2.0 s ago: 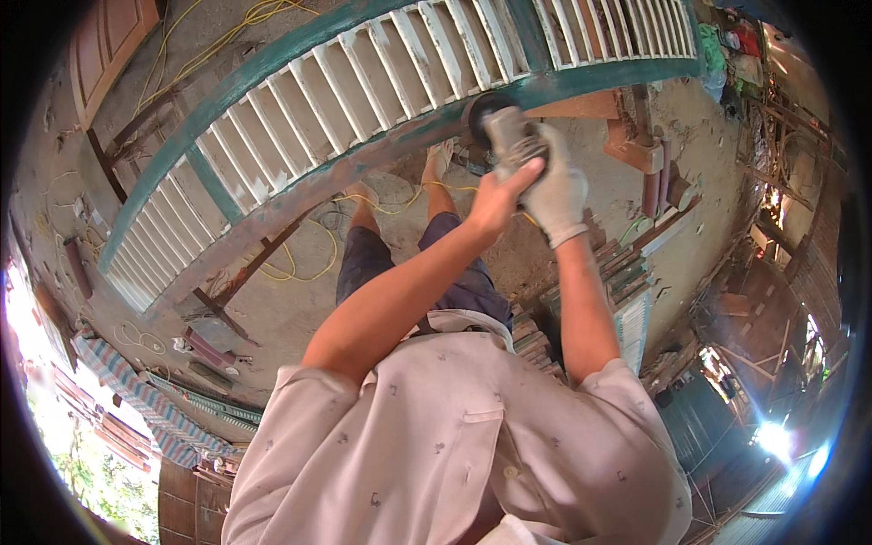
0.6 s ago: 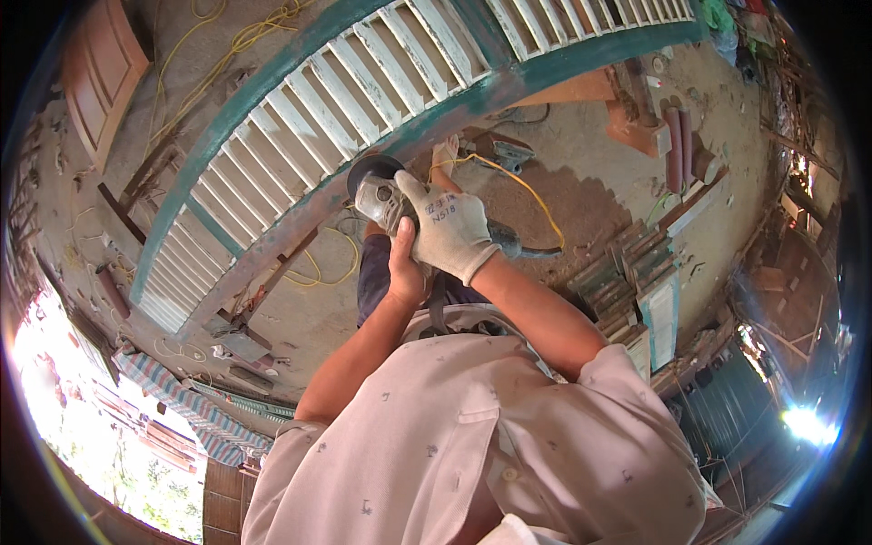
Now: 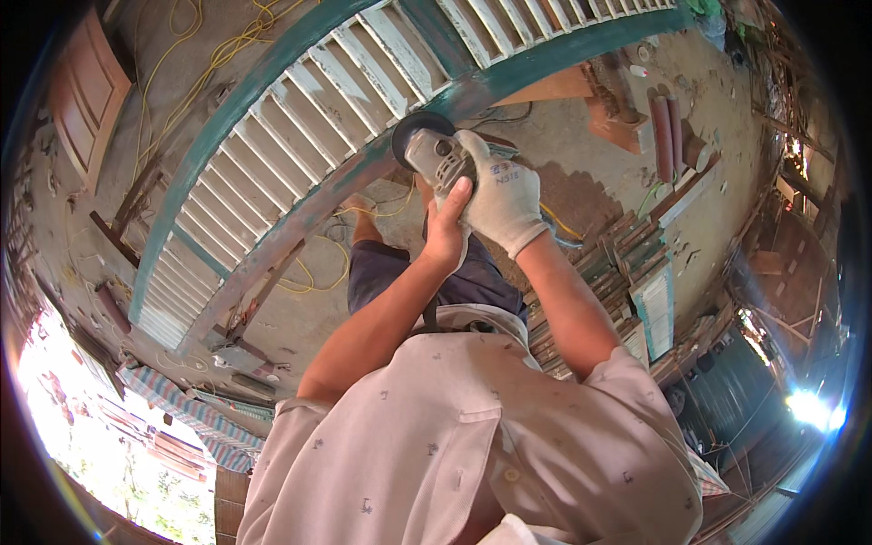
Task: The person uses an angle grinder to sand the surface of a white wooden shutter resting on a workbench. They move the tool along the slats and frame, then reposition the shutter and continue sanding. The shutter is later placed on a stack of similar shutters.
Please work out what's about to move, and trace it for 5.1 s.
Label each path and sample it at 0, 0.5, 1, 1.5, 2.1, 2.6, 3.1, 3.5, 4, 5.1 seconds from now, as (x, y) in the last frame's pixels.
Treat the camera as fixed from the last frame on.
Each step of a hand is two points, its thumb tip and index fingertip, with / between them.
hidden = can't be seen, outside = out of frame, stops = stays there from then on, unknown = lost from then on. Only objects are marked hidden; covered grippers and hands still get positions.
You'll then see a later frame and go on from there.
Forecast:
angle grinder: (439, 159) (482, 132) (540, 105) (552, 101) (634, 184) (699, 246) (686, 239) (722, 190) (643, 89) (508, 129)
left hand: (460, 180)/(470, 168) (505, 155)/(509, 153) (557, 125)/(555, 135) (575, 117)/(568, 128) (468, 141)/(490, 85) (430, 163)/(427, 108) (434, 187)/(412, 120) (443, 189)/(405, 127) (611, 162)/(583, 143) (538, 142)/(537, 132)
right hand: (451, 189)/(465, 134) (491, 161)/(511, 115) (545, 130)/(561, 91) (558, 123)/(578, 89) (642, 176)/(647, 164) (728, 243)/(721, 219) (717, 235)/(706, 205) (740, 187)/(735, 163) (639, 118)/(656, 75) (528, 150)/(527, 97)

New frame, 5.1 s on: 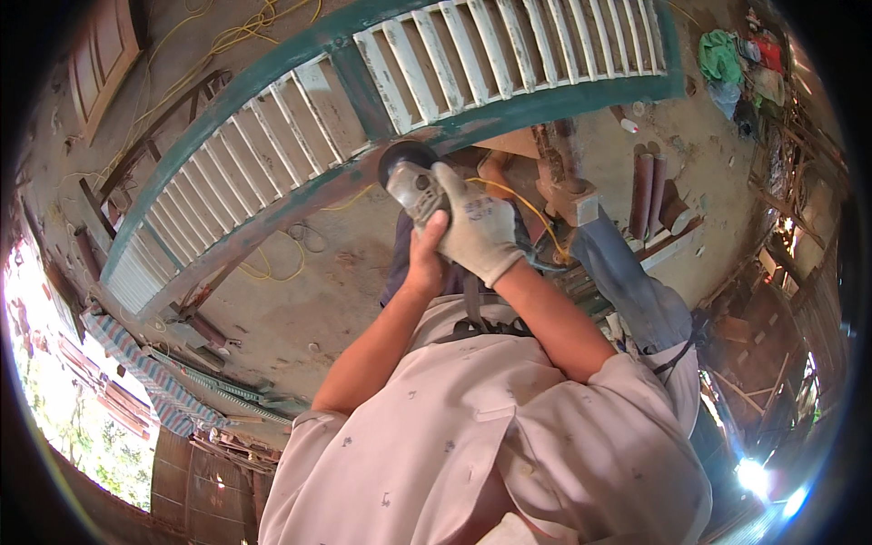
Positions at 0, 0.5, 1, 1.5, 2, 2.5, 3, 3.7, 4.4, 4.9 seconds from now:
angle grinder: (420, 193) (509, 163) (458, 177) (545, 151) (461, 170) (522, 151) (523, 150) (545, 161) (516, 165) (483, 163)
left hand: (441, 213)/(457, 195) (527, 188)/(529, 183) (481, 202)/(493, 193) (563, 174)/(560, 172) (481, 193)/(492, 182) (539, 174)/(541, 166) (541, 175)/(541, 169) (558, 187)/(559, 183) (529, 188)/(534, 187) (499, 185)/(505, 174)
right hand: (433, 217)/(444, 164) (498, 189)/(530, 144) (461, 204)/(483, 156) (529, 176)/(567, 137) (472, 196)/(488, 148) (519, 178)/(548, 133) (534, 174)/(553, 134) (542, 186)/(568, 144) (508, 191)/(537, 145) (495, 189)/(509, 140)

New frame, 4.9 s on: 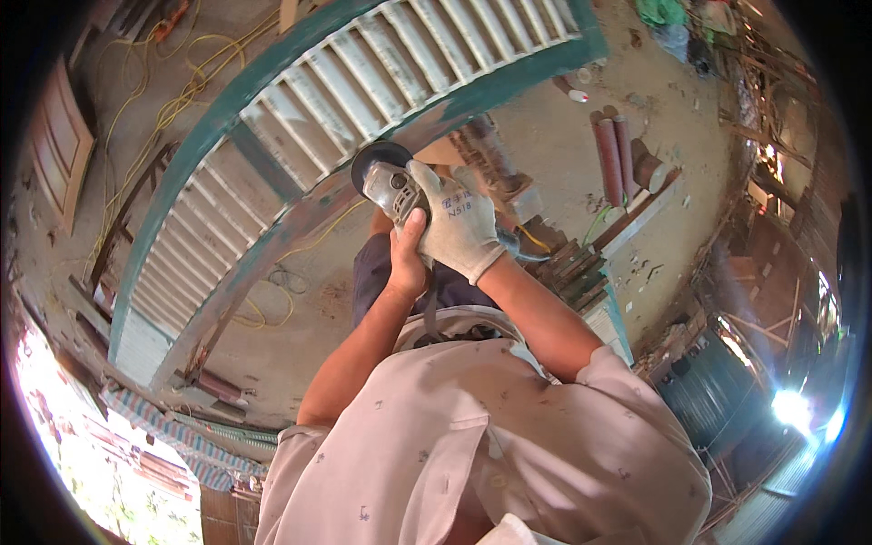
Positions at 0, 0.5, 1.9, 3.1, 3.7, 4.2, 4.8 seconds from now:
angle grinder: (396, 193) (515, 123) (454, 162) (536, 121) (487, 133) (517, 119) (558, 94)
left hand: (416, 212)/(428, 194) (535, 140)/(533, 146) (480, 177)/(487, 166) (554, 138)/(547, 147) (508, 152)/(512, 148) (544, 136)/(536, 135) (579, 109)/(566, 111)
right hand: (413, 217)/(415, 164) (517, 146)/(539, 104) (476, 179)/(479, 136) (532, 145)/(557, 110) (510, 153)/(515, 111) (539, 142)/(546, 101) (576, 116)/(583, 79)

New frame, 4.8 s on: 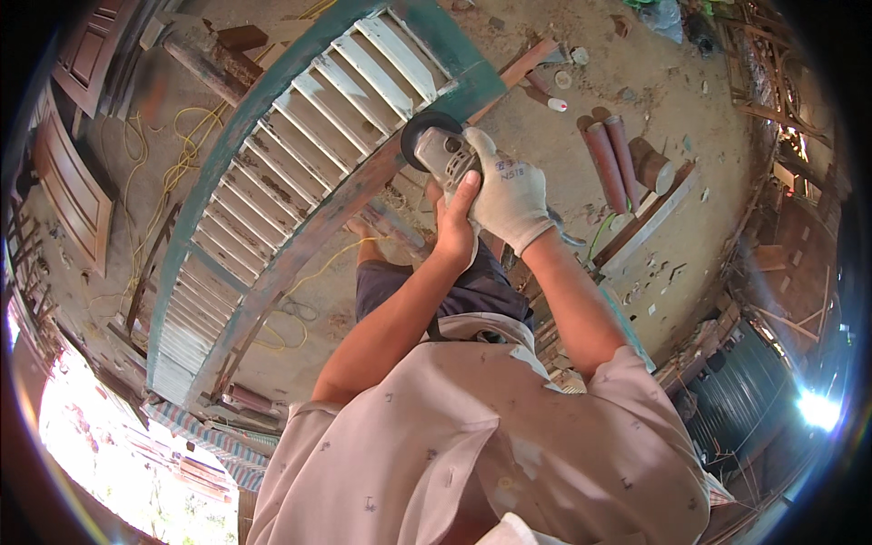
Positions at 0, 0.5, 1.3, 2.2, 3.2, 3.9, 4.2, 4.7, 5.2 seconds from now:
angle grinder: (447, 158) (482, 133) (459, 153) (531, 100) (574, 111) (624, 208) (707, 157) (771, 133) (753, 38)
yellow power cord: (341, 251) (341, 251) (341, 251) (341, 251) (341, 251) (366, 253) (368, 263) (382, 231) (410, 251)
left hand: (467, 174)/(475, 166) (500, 149)/(508, 152) (484, 168)/(491, 162) (550, 117)/(549, 130) (563, 129)/(565, 139) (540, 282)/(527, 249) (485, 274)/(473, 255) (378, 323)/(374, 318) (552, 266)/(538, 260)
right hand: (464, 182)/(473, 133) (494, 157)/(505, 115) (485, 174)/(488, 128) (535, 123)/(552, 86) (553, 102)/(578, 71) (680, 152)/(654, 134) (796, 169)/(762, 102) unknown

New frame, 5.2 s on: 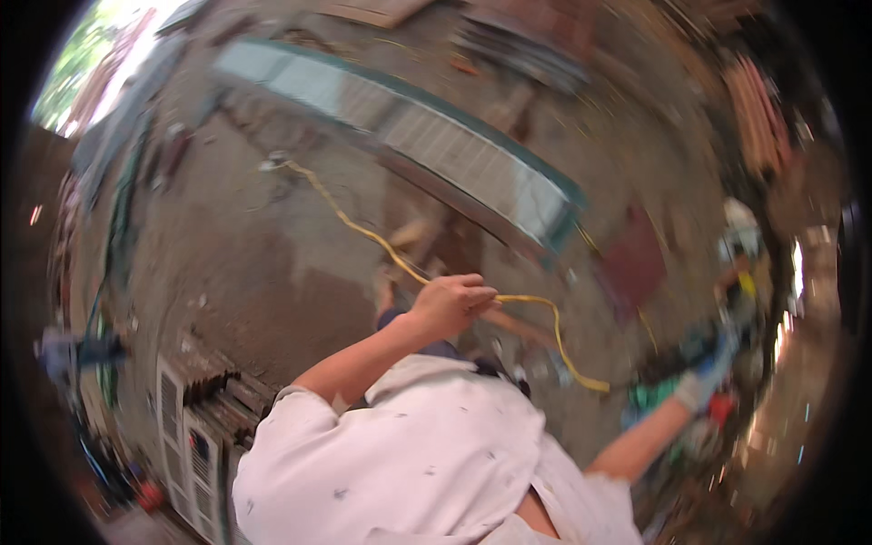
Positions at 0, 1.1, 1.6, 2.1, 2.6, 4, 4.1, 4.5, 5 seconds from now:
angle grinder: (688, 354) (546, 278) (556, 250) (589, 211) (549, 278) (591, 208) (599, 194) (654, 219) (682, 225)
yellow power cord: (402, 263) (439, 279) (439, 279) (439, 279) (439, 279) (439, 279) (439, 279) (466, 283) (460, 269)
left hand: (493, 304)/(490, 296) (561, 287)/(569, 294) (573, 254)/(576, 261) (605, 217)/(601, 227) (566, 285)/(573, 285) (607, 210)/(607, 220) (614, 204)/(616, 216) (519, 295)/(508, 306) (412, 236)/(427, 233)
right hand: (718, 334)/(726, 318) (555, 292)/(561, 262) (564, 265)/(567, 236) (590, 229)/(598, 206) (560, 291)/(561, 263) (599, 222)/(600, 199) (604, 210)/(609, 186) (650, 197)/(656, 188) (694, 198)/(692, 190)

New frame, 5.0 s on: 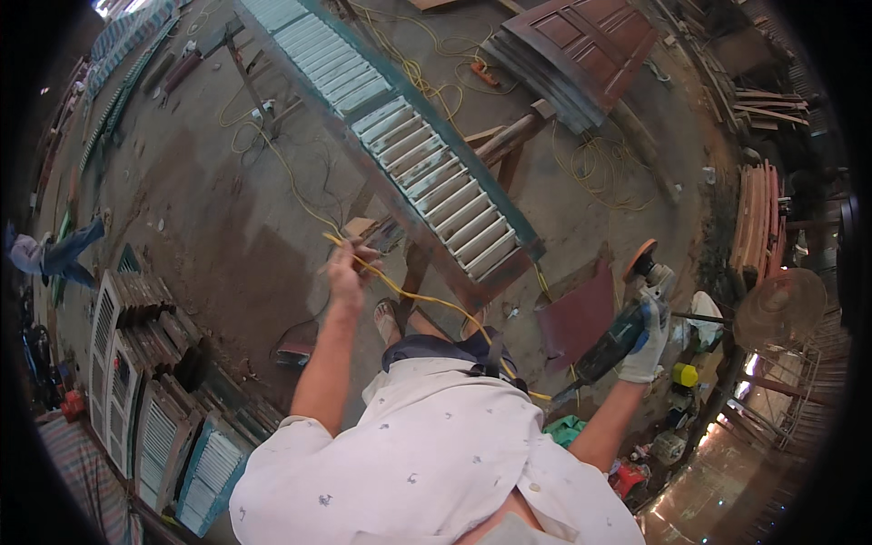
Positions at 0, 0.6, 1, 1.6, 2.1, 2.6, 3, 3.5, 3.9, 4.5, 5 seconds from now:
angle grinder: (627, 324) (687, 271) (689, 226) (698, 104) (656, 33) (535, 93) (546, 221) (544, 239) (544, 244) (537, 227) (522, 194)
yellow power cord: (388, 283) (356, 266) (384, 229) outside (418, 57) stops
left hand: (346, 241)/(362, 242) (234, 153)/(256, 135) (338, 102)/(345, 100) (733, 32)/(734, 27) (591, 120)/(577, 132) (571, 96)/(546, 97) (557, 213)/(543, 202) (554, 230)/(540, 218) (556, 235)/(541, 220) (548, 218)/(534, 204) (534, 183)/(523, 180)
right hand: (651, 303)/(654, 293) (714, 248)/(698, 239) (711, 203)/(695, 199) (720, 96)/(708, 88) (658, 17)/(659, 11) (546, 97)/(512, 74) (564, 215)/(529, 212) (558, 227)/(527, 228) (561, 232)/(529, 232) (554, 215)/(521, 213) (541, 193)/(508, 185)

